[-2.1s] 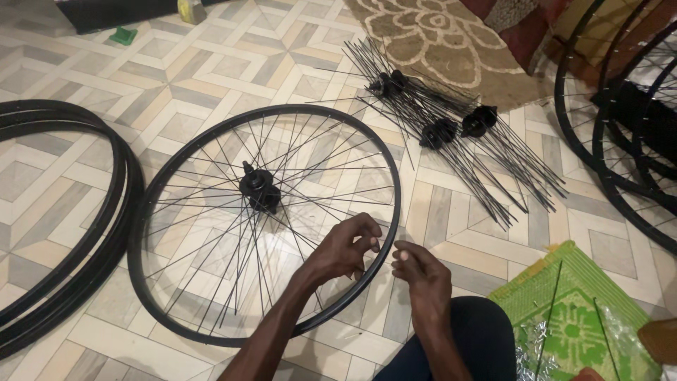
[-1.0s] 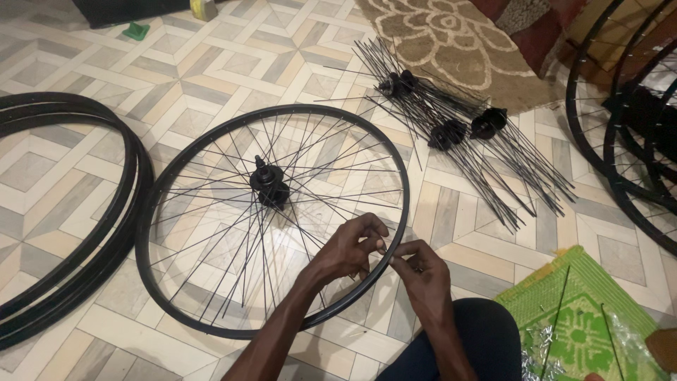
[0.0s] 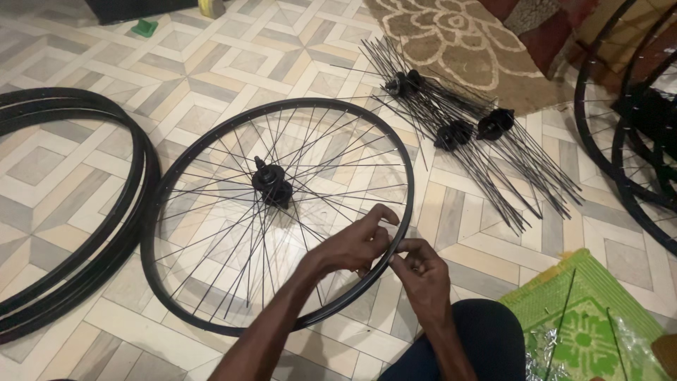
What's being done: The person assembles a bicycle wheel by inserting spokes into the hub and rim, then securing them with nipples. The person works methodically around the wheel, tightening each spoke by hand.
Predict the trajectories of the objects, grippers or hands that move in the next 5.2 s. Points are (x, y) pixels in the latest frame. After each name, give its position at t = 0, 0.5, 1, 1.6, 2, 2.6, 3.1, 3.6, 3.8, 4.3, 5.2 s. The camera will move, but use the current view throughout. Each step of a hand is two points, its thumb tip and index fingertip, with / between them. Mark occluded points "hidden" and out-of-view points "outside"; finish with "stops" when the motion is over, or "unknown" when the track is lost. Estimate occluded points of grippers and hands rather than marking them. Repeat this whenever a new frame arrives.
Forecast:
left hand: (385, 240)/(392, 223) (390, 240)/(395, 217) (392, 233)/(394, 216) (288, 229)/(277, 222) (297, 217)/(293, 208) (342, 236)/(311, 229) (383, 261)/(376, 260) (391, 242)/(389, 246) (387, 242)/(389, 246) (389, 250)/(386, 240) (391, 247)/(390, 232)
right hand: (390, 259)/(394, 250) (393, 258)/(395, 251) (394, 257)/(395, 252) (395, 256)/(398, 251) (401, 249)/(400, 249) (400, 244)/(408, 222) (402, 240)/(407, 219) (429, 258)/(423, 254) (418, 249)/(408, 253) (401, 254)/(403, 248) (396, 258)/(396, 252)

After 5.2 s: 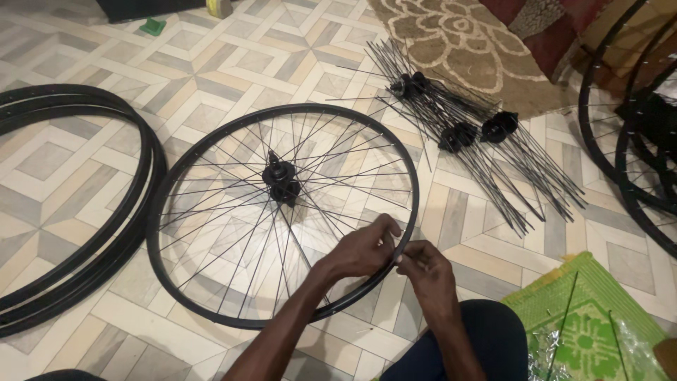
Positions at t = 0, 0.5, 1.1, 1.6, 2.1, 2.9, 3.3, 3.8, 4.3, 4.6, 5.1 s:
left hand: (394, 246)/(393, 232) (391, 240)/(395, 232) (391, 239)/(393, 226) (390, 240)/(394, 219) (392, 242)/(398, 222) (386, 277)/(375, 267) (386, 237)/(392, 235) (387, 247)/(390, 237) stops
right hand: (398, 258)/(399, 253) (398, 260)/(401, 252) (478, 288)/(480, 278) (519, 355)/(521, 352) unknown

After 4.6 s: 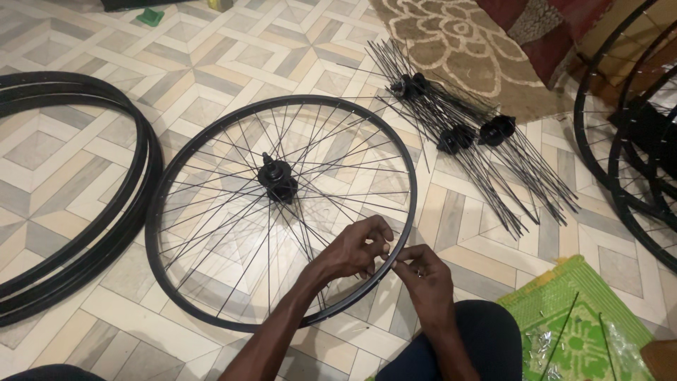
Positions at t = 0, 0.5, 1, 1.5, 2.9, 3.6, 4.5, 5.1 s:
left hand: (386, 247)/(386, 241) (387, 247)/(386, 241) (390, 249)/(395, 236) (389, 241)/(395, 233) (388, 241)/(393, 220) (306, 217)/(284, 196) (348, 229)/(314, 217) (384, 243)/(384, 242)
right hand: (393, 264)/(398, 259) (394, 264)/(398, 261) (393, 264)/(398, 258) (394, 261)/(399, 255) (411, 258)/(407, 256) (391, 262)/(389, 270) (405, 245)/(401, 249) (421, 242)/(416, 236)

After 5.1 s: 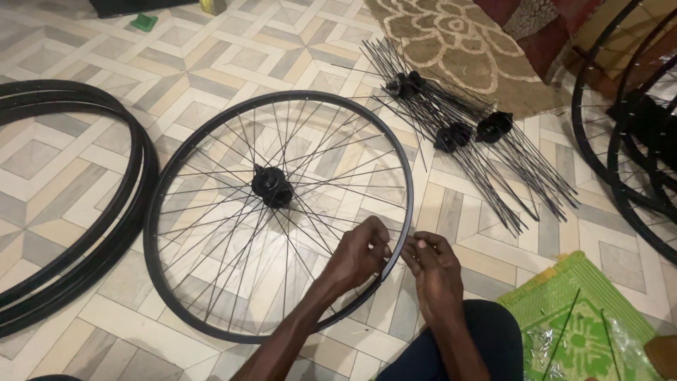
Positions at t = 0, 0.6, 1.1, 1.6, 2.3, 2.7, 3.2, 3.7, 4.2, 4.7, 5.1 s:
left hand: (383, 244)/(382, 242) (380, 235)/(375, 235) (381, 240)/(377, 240) (383, 240)/(380, 239) (394, 239)/(395, 227) (389, 237)/(391, 224) (390, 237)/(391, 226) (391, 238)/(392, 227) (389, 241)/(391, 229) (389, 235)/(393, 225) (390, 231)/(394, 216)
right hand: (420, 242)/(415, 235) (398, 254)/(402, 250) (399, 257)/(402, 253) (400, 254)/(403, 247) (400, 252)/(399, 246) (398, 252)/(401, 245) (399, 253)/(400, 247) (397, 254)/(401, 248) (396, 254)/(399, 247) (423, 249)/(417, 247) (418, 253)/(412, 247)

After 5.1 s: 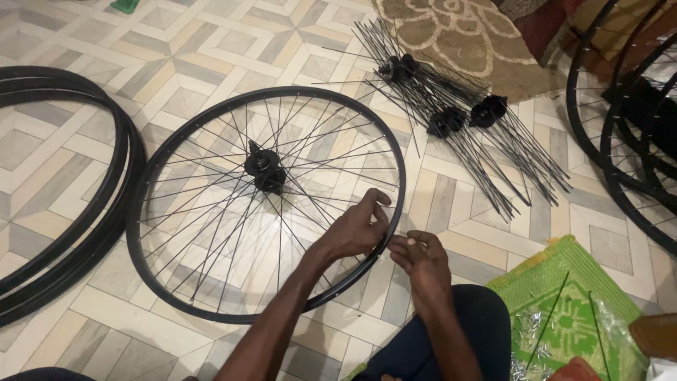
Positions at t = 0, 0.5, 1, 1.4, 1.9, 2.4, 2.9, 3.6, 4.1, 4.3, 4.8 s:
left hand: (383, 218)/(387, 204) (389, 205)/(388, 201) (375, 232)/(367, 230) (378, 240)/(371, 241) (375, 247)/(371, 249) (379, 250)/(375, 251) (382, 249)/(379, 249) stops
right hand: (412, 240)/(405, 234) (396, 238)/(390, 244) (398, 234)/(392, 231) (394, 237)/(396, 229) (396, 236)/(400, 230) (398, 236)/(401, 227) (402, 236)/(406, 226) stops

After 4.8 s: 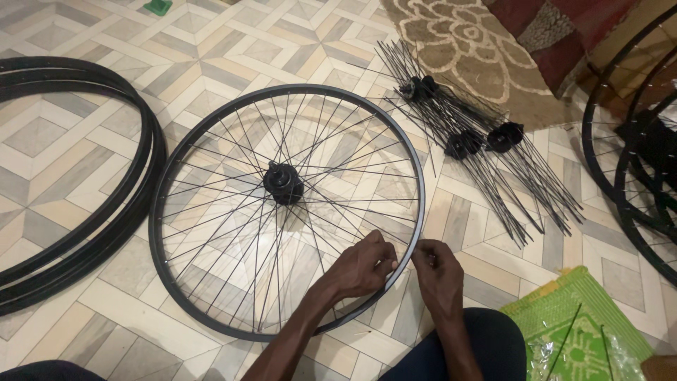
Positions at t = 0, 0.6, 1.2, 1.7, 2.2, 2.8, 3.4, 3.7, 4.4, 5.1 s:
left hand: (394, 264)/(391, 264) (396, 247)/(395, 250) (396, 245)/(395, 247) (396, 252)/(392, 253) (397, 250)/(394, 251) (393, 255)/(391, 253) (394, 254)/(391, 253) (393, 251)/(390, 253) (395, 240)/(397, 231) (393, 241)/(400, 226)
right hand: (414, 253)/(417, 244) (433, 250)/(429, 246) (409, 257)/(412, 252) (405, 263)/(409, 259) (405, 263)/(409, 258) (402, 268)/(407, 263) (402, 264)/(410, 257) (400, 262)/(401, 257) stops

